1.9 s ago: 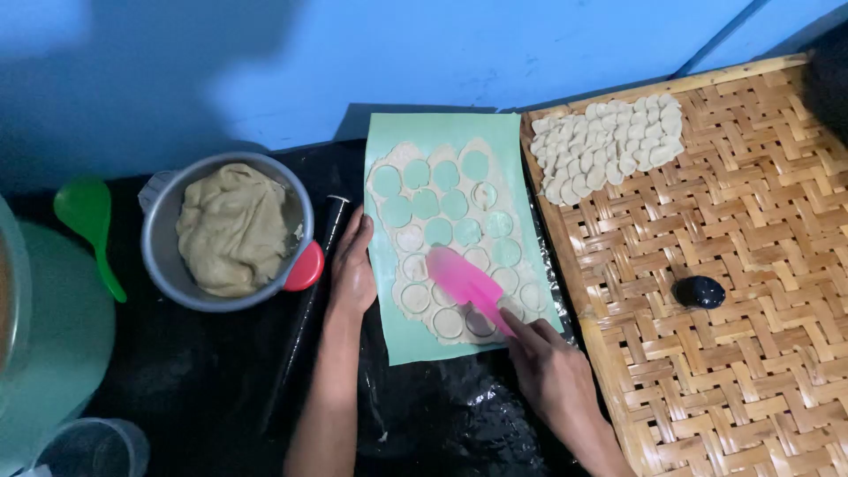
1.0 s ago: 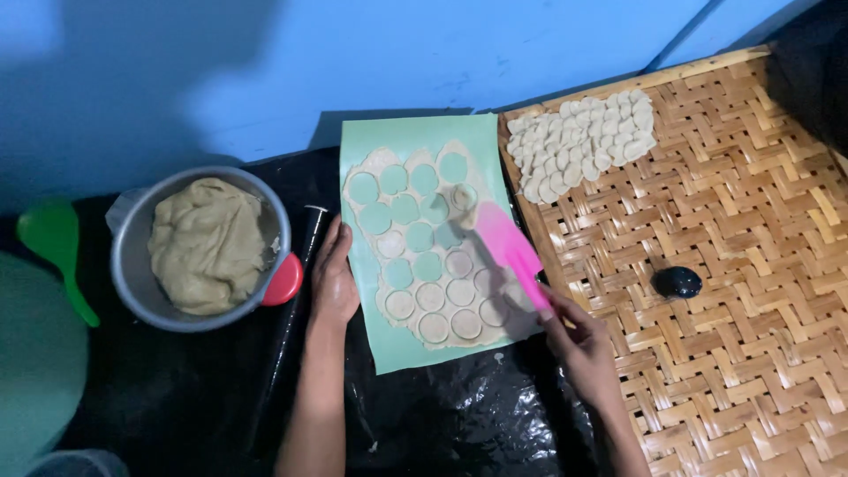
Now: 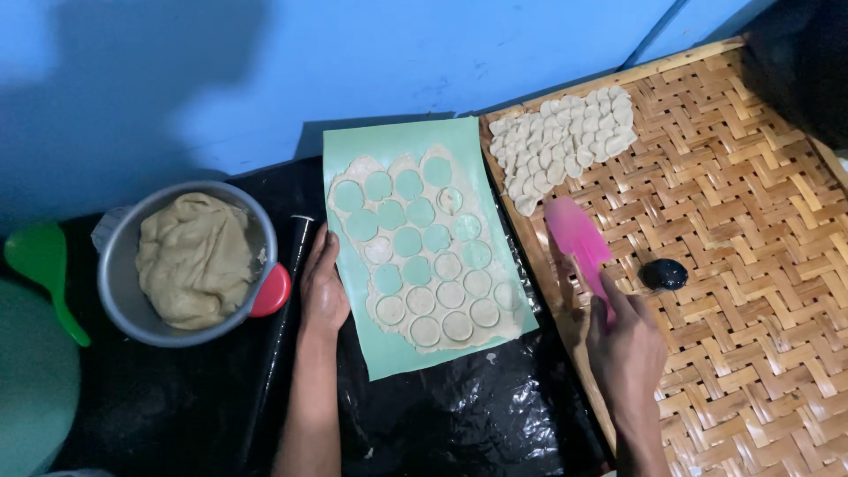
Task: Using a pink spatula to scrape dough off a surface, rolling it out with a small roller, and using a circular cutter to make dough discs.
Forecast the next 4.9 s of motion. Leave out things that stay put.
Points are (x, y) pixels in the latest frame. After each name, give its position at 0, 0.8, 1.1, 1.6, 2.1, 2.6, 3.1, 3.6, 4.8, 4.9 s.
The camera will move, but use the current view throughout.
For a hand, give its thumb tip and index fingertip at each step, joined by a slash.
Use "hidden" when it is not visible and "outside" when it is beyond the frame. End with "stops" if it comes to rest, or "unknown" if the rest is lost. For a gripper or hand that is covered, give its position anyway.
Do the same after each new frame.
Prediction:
pink spatula: (583, 248) (516, 305) (515, 306) (514, 297) (508, 295) (512, 304) (513, 305) (508, 302) (579, 228) (578, 229)
dough disc: (450, 295) (450, 295) (450, 295) (450, 295) (450, 295) (450, 295) (450, 295) (450, 295) (537, 189) (536, 190)
right hand: (595, 300)/(603, 275) (557, 356)/(556, 323) (553, 357)/(549, 324) (556, 352)/(550, 317) (552, 344)/(546, 316) (558, 358)/(551, 325) (556, 360)/(550, 328) (548, 349)/(547, 320) (600, 285)/(603, 266) (597, 287)/(600, 269)

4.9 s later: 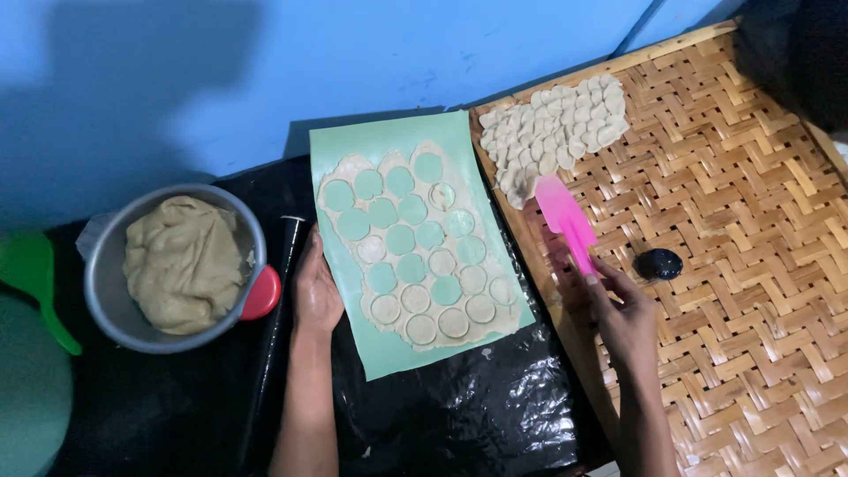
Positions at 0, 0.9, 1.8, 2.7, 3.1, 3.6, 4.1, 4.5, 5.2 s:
pink spatula: (570, 223) (570, 231) (501, 287) (526, 263) (502, 278) (488, 281) (577, 224) (577, 222) (580, 216)
dough disc: (443, 262) (443, 262) (443, 262) (443, 262) (443, 262) (437, 262) (539, 185) (539, 186) (541, 179)
right hand: (590, 280)/(593, 262) (589, 290)/(597, 264) (543, 339)/(538, 309) (554, 323)/(557, 295) (536, 325)/(536, 299) (530, 330)/(527, 308) (596, 284)/(599, 265) (596, 275)/(598, 257) (600, 276)/(602, 255)

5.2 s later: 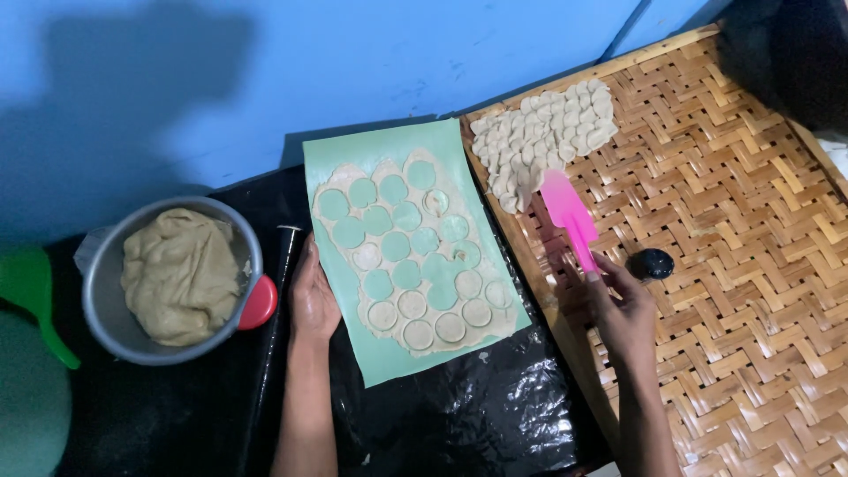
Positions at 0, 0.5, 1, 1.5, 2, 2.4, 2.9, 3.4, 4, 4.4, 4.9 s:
pink spatula: (571, 217) (576, 227) (568, 238) (530, 277) (518, 294) (515, 294) (504, 290) (574, 227) (582, 215) (598, 219) (569, 242)
green mat with dough sheet: (409, 249) (409, 249) (418, 247) (396, 240) (393, 237) (394, 237) (394, 238) (399, 238) (398, 238) (400, 238) (398, 228)
dough disc: (468, 285) (468, 285) (468, 285) (468, 285) (468, 285) (468, 285) (448, 273) (534, 189) (545, 176) stops
left hand: (311, 244)/(333, 221) (310, 244)/(330, 221) (335, 263)/(341, 238) (312, 246)/(318, 220) (305, 243)/(319, 218) (306, 243)/(319, 218) (307, 243)/(319, 217) (311, 243)/(323, 219) (312, 244)/(323, 220) (318, 246)/(323, 218) (312, 247)/(319, 228)
right hand: (592, 276)/(594, 256) (593, 279)/(600, 260) (589, 298)/(596, 274) (564, 335)/(567, 306) (556, 348)/(556, 319) (551, 343)/(551, 316) (549, 342)/(543, 322) (595, 292)/(596, 268) (600, 270)/(602, 249) (611, 277)/(619, 254) (591, 310)/(599, 283)

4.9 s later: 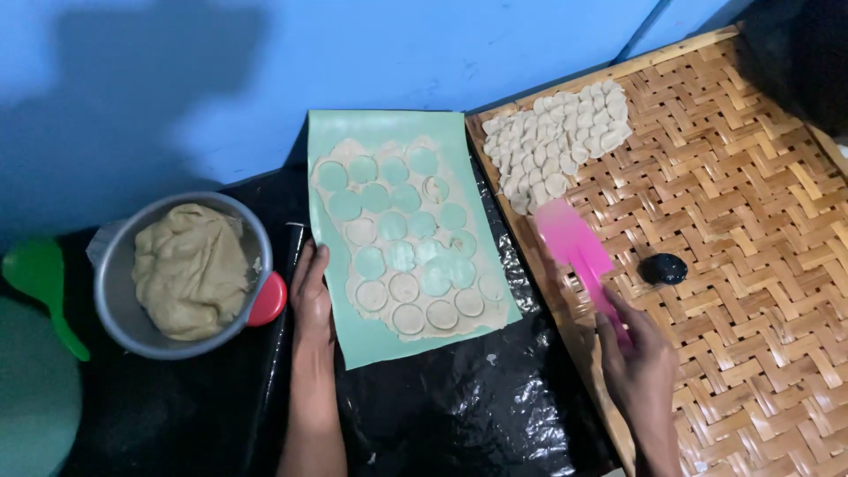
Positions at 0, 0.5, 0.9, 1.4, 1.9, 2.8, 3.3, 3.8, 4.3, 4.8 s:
pink spatula: (579, 249) (553, 302) (551, 302) (548, 299) (536, 290) (605, 210) (626, 217) (540, 286) (523, 296) (523, 288)
dough disc: (493, 286) (493, 286) (493, 286) (493, 286) (489, 270) (570, 172) stops
right hand: (602, 318)/(610, 291) (588, 361)/(592, 334) (589, 358)/(591, 334) (583, 350)/(585, 324) (585, 349)/(580, 333) (620, 266)/(624, 246) (633, 277)/(645, 251) (578, 347)/(581, 317) (569, 353)/(565, 319) (565, 345)/(560, 311)

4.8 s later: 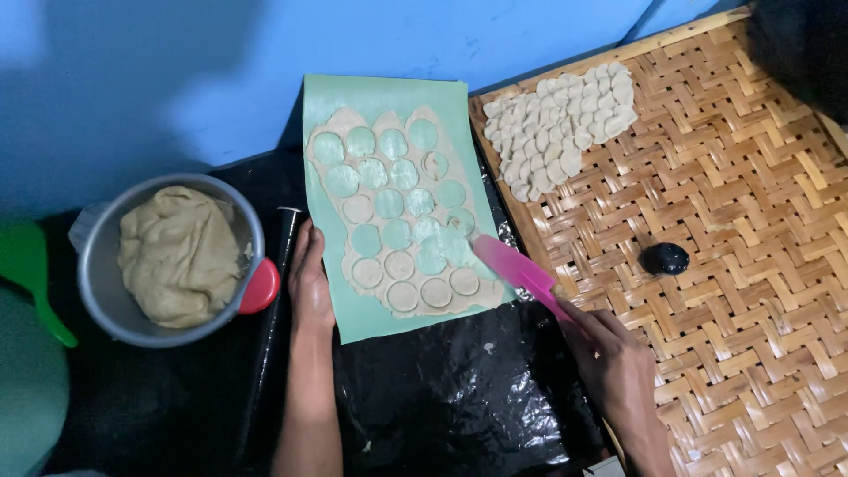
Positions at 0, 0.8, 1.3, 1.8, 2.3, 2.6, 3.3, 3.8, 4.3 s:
pink spatula: (523, 276) (531, 297) (536, 292) (528, 293) (516, 297) (518, 291) (615, 187) (622, 198) (527, 249)
dough disc: (465, 281) (465, 281) (465, 281) (465, 281) (462, 281) (472, 269) (581, 153) stops
right hand: (565, 332)/(560, 299) (573, 351)/(570, 317) (574, 352)/(577, 322) (571, 342)/(573, 318) (566, 346)/(559, 327) (570, 344)/(562, 327) (622, 248)/(629, 229) (625, 253)/(638, 232) (567, 310)/(566, 280)

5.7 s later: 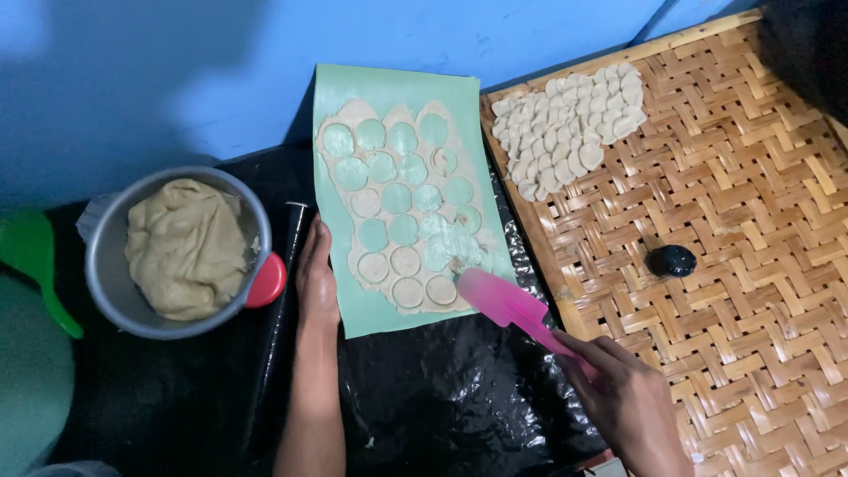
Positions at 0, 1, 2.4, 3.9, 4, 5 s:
pink spatula: (514, 309) (520, 298) (548, 250) (601, 209) (562, 231) (475, 288)
dough disc: (441, 290) (441, 290) (503, 225) (606, 152) stops
left hand: (321, 224)/(339, 199) (322, 224)/(339, 199) (324, 226)/(340, 202) (333, 239)/(341, 218) (331, 235)/(338, 216) (327, 228)/(335, 211)
right hand: (559, 362)/(558, 326) (558, 353)/(560, 323) (591, 315)/(585, 297) (615, 282)/(627, 252) (590, 299)/(594, 269) (526, 346)/(521, 314)

